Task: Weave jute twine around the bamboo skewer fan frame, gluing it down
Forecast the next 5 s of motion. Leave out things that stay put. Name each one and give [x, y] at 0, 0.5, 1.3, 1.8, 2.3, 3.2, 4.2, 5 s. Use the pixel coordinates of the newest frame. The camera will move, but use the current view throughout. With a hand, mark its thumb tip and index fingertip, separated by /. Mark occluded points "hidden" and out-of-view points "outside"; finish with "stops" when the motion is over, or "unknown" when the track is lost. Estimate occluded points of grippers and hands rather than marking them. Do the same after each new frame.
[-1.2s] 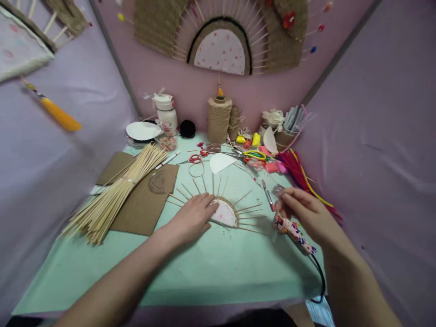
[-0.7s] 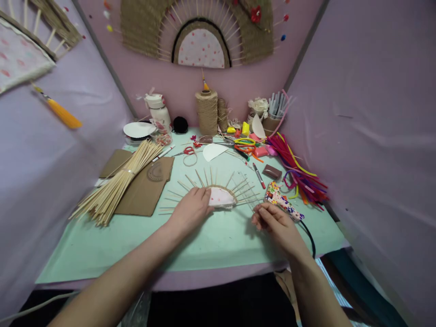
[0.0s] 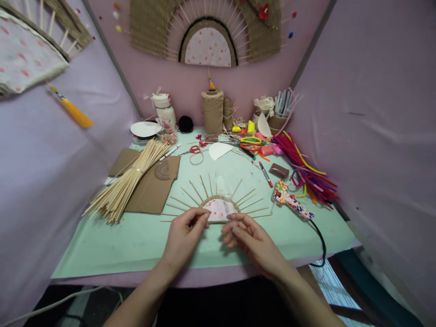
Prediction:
clear plastic ruler: [224, 197] [196, 181] [208, 179] [213, 188] [215, 192] [204, 178] [203, 177] [210, 174]
red and gray pen: [265, 174] [265, 174] [265, 174] [265, 174] [265, 174] [262, 166] [300, 74] [249, 170]
left hand: [207, 213]/[209, 216] [200, 175]/[198, 178] [206, 167]/[211, 172] [210, 171]/[216, 178] [215, 175]/[219, 183] [203, 167]/[206, 170] [205, 167]/[205, 167] [215, 174]/[211, 171]
right hand: [233, 226]/[230, 219] [216, 227]/[213, 215] [243, 140]/[246, 148] [215, 132]/[215, 135] [266, 132]/[264, 132] [261, 167]/[266, 169] [291, 82]/[294, 77] [239, 173]/[237, 180]

